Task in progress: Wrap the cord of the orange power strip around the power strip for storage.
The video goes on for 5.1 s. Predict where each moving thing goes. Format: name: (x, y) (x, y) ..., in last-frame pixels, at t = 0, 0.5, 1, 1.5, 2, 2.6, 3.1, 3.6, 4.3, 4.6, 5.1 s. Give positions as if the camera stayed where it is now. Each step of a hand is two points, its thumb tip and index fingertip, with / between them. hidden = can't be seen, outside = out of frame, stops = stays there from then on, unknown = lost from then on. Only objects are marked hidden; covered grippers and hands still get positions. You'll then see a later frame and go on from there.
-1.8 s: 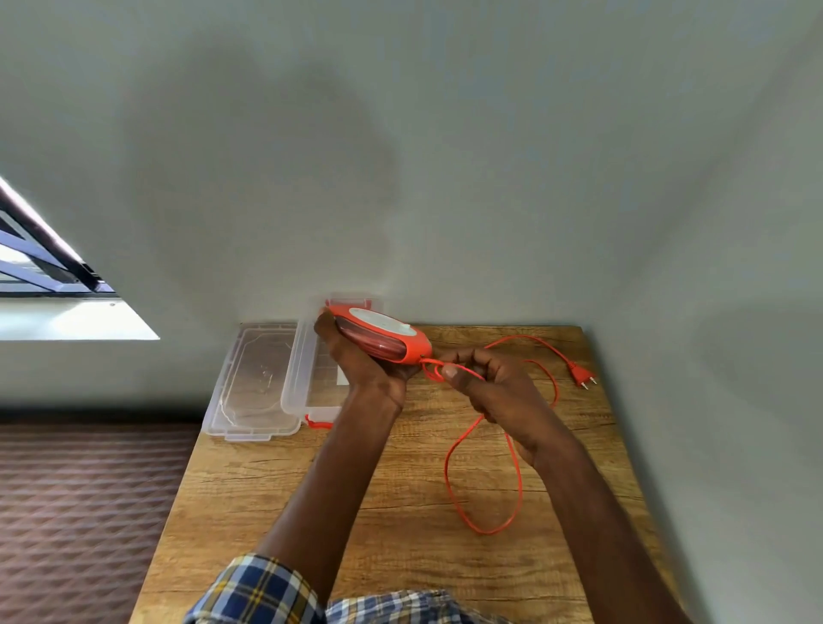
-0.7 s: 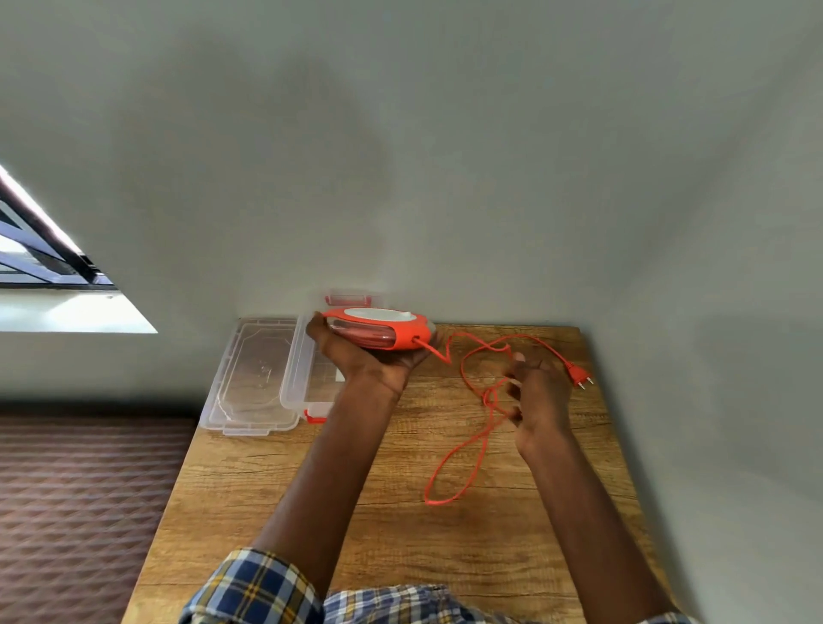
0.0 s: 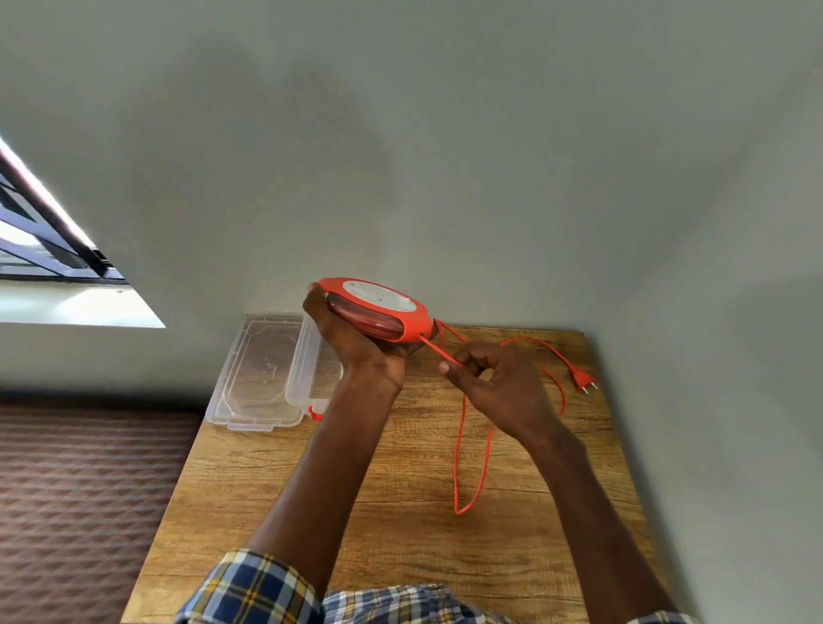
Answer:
orange round power strip with cord: (377, 308) (344, 309) (396, 339) (376, 330) (399, 326) (414, 340) (429, 340) (423, 347) (429, 343) stops
left hand: (323, 289)/(373, 280) (294, 293)/(350, 281) (360, 281)/(413, 298) (336, 278)/(394, 291) (366, 272)/(414, 286) (383, 279)/(437, 300) (396, 279)/(453, 300) (400, 284)/(449, 313) (410, 281)/(457, 306) (399, 279)/(449, 303) (403, 279)/(447, 301)
right hand: (441, 364)/(452, 376) (521, 399)/(502, 376) (429, 350)/(398, 327) (390, 355)/(368, 300) (396, 321)/(420, 285) (430, 360)/(408, 307) (427, 328)/(458, 301) (443, 372)/(413, 333) (467, 317)/(465, 317) (444, 359)/(437, 314) (429, 365)/(435, 307)

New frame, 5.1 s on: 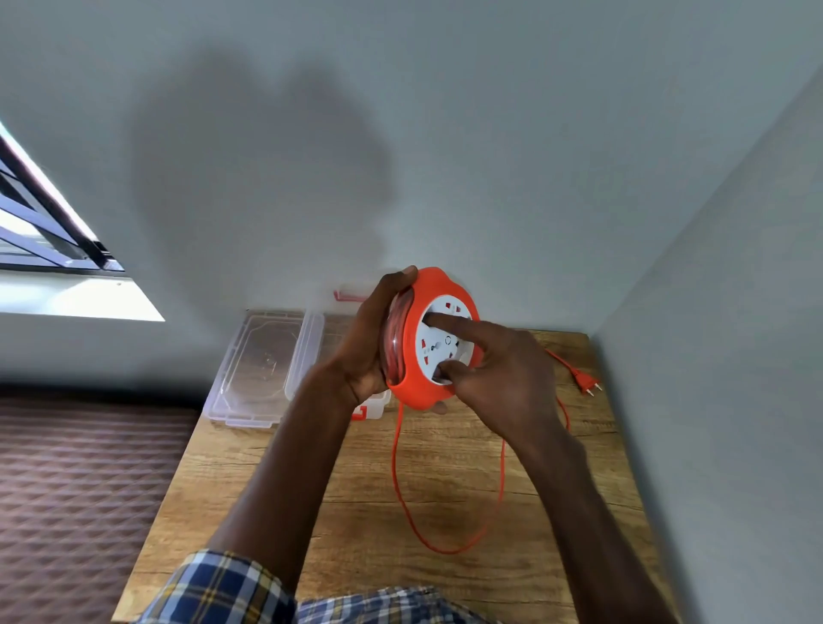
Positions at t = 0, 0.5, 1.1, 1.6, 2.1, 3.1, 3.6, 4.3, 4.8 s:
left hand: (409, 274)/(453, 299) (401, 268)/(453, 293) (414, 269)/(459, 298) (408, 269)/(459, 301) (405, 274)/(455, 304) (405, 272)/(457, 305) (415, 273)/(465, 301) (413, 274)/(457, 306) (393, 263)/(448, 287)
right hand: (433, 363)/(441, 304) (452, 343)/(440, 312) (424, 351)/(455, 290) (453, 348)/(432, 336) (459, 358)/(421, 340) (447, 370)/(427, 323) (431, 332)/(464, 302) (460, 367)/(421, 334) (464, 339)/(455, 298)

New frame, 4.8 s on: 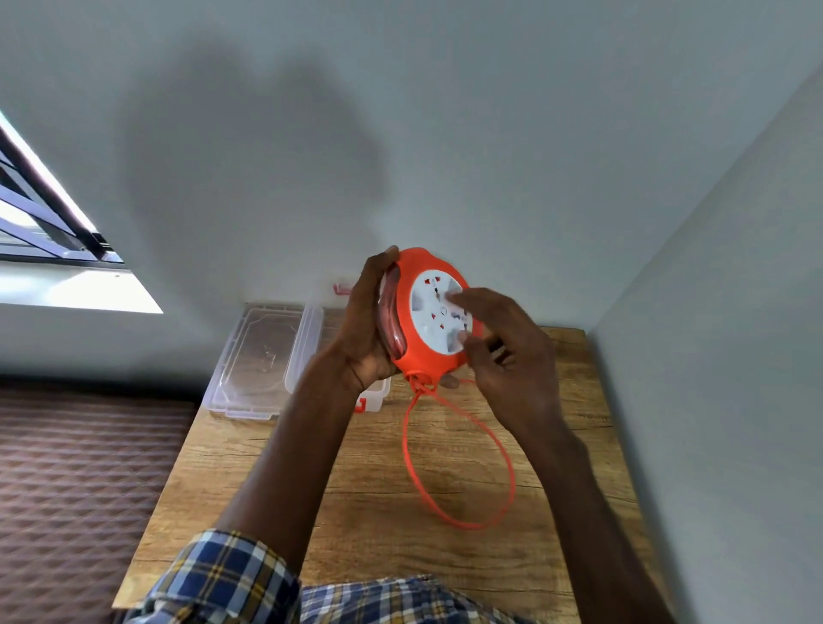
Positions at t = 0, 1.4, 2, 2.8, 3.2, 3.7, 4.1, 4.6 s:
orange round power strip with cord: (427, 314) (379, 316) (346, 315) (344, 310) (366, 314) (372, 315) (378, 317) (382, 320)
left hand: (395, 255)/(449, 280) (323, 295)/(368, 281) (284, 309)/(338, 283) (290, 300)/(342, 279) (314, 299)/(352, 284) (316, 303)/(355, 285) (323, 301)/(362, 284) (331, 300)/(370, 288)
right hand: (464, 331)/(456, 290) (448, 355)/(453, 314) (507, 367)/(486, 357) (494, 361)/(480, 356) (441, 355)/(434, 323) (455, 338)/(448, 320) (470, 316)/(446, 338) (447, 353)/(439, 340)

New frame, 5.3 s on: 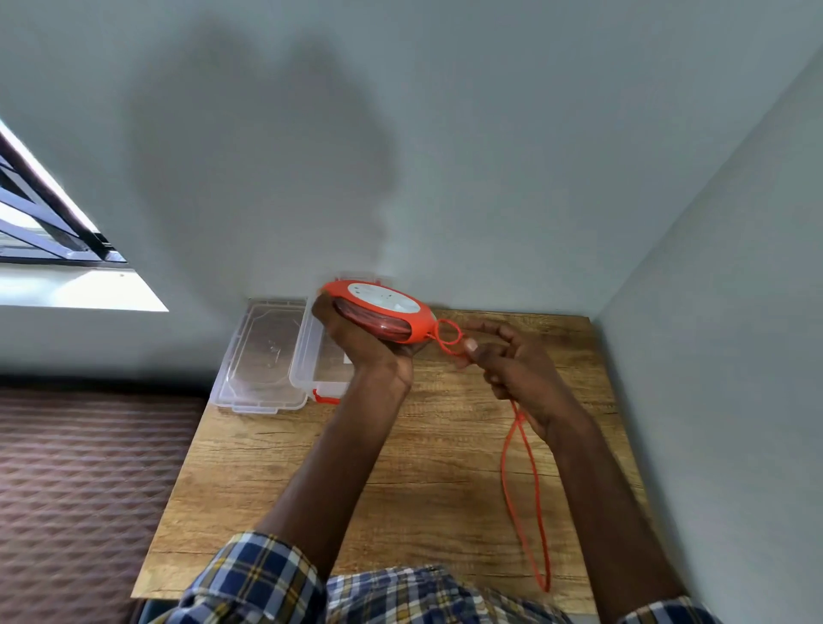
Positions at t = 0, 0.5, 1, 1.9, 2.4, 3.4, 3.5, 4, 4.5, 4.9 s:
orange round power strip with cord: (381, 310) (370, 302) (291, 304) (334, 287) (415, 311) (418, 334) (425, 330) (419, 334) (429, 333) (426, 331)
left hand: (327, 292)/(376, 274) (323, 285)/(365, 275) (236, 305)/(296, 272) (285, 271)/(350, 254) (384, 259)/(430, 281) (404, 273)/(446, 306) (409, 272)/(449, 302) (406, 275)/(446, 313) (418, 274)/(456, 305) (406, 273)/(449, 304)
right hand: (465, 345)/(465, 332) (436, 341)/(435, 321) (543, 325)/(539, 305) (538, 336)/(527, 285) (455, 326)/(432, 297) (417, 352)/(426, 296) (419, 324)/(440, 297) (436, 356)/(414, 312) (424, 332)/(449, 300) (444, 339)/(434, 300)

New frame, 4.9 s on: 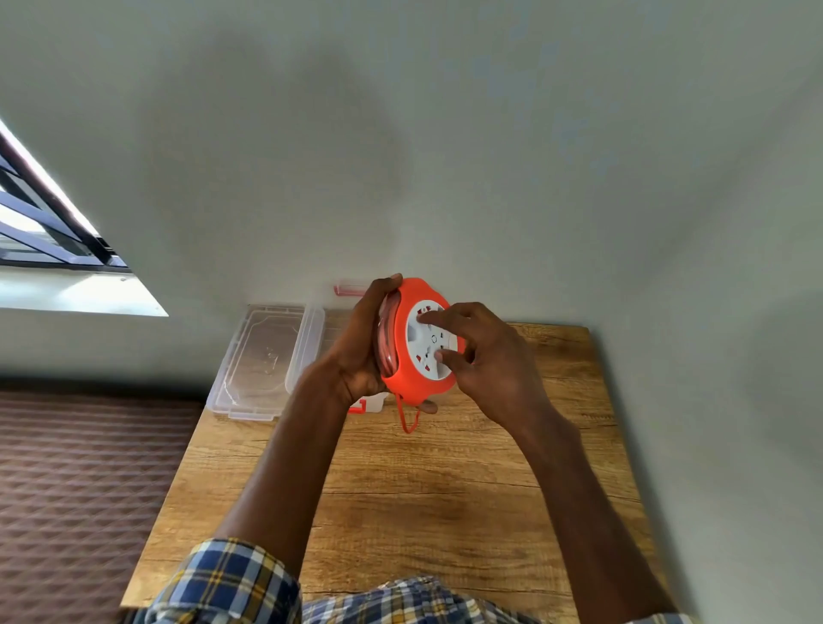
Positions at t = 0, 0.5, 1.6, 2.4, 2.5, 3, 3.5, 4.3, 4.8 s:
orange round power strip with cord: (420, 340) (424, 340) (424, 334) (420, 334) (421, 335) (427, 331) (427, 332) (433, 332) (442, 334)
left hand: (401, 282)/(444, 313) (410, 281)/(453, 316) (407, 273)/(450, 306) (400, 275)/(453, 307) (401, 274)/(452, 305) (414, 270)/(456, 301) (411, 273)/(458, 306) (417, 268)/(460, 299) (427, 272)/(470, 307)
right hand: (439, 349)/(429, 309) (429, 360)/(427, 309) (425, 345)/(444, 299) (454, 356)/(430, 316) (456, 355)/(429, 315) (427, 352)/(457, 332) (455, 349)/(432, 322) (426, 350)/(450, 296) (448, 306)/(474, 316)

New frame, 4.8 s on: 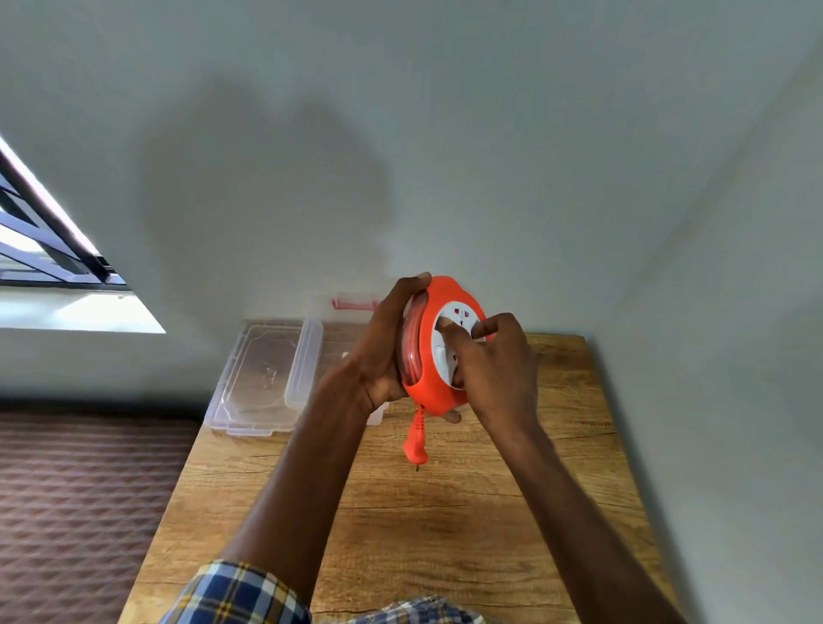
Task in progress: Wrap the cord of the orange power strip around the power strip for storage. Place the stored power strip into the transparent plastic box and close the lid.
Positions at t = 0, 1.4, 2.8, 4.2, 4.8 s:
orange round power strip with cord: (441, 344) (417, 318) (337, 353) (351, 372) (412, 398)
transparent plastic box with red latches: (336, 359) (336, 359) (336, 359) (354, 363) (426, 393)
left hand: (425, 283)/(467, 317) (371, 279)/(422, 281) (344, 351)/(310, 323) (309, 384)/(306, 407) (358, 374)/(351, 366)
right hand: (446, 316)/(472, 325) (460, 339)/(487, 311) (348, 333)/(359, 319) (368, 331)/(359, 297) (487, 394)/(497, 373)

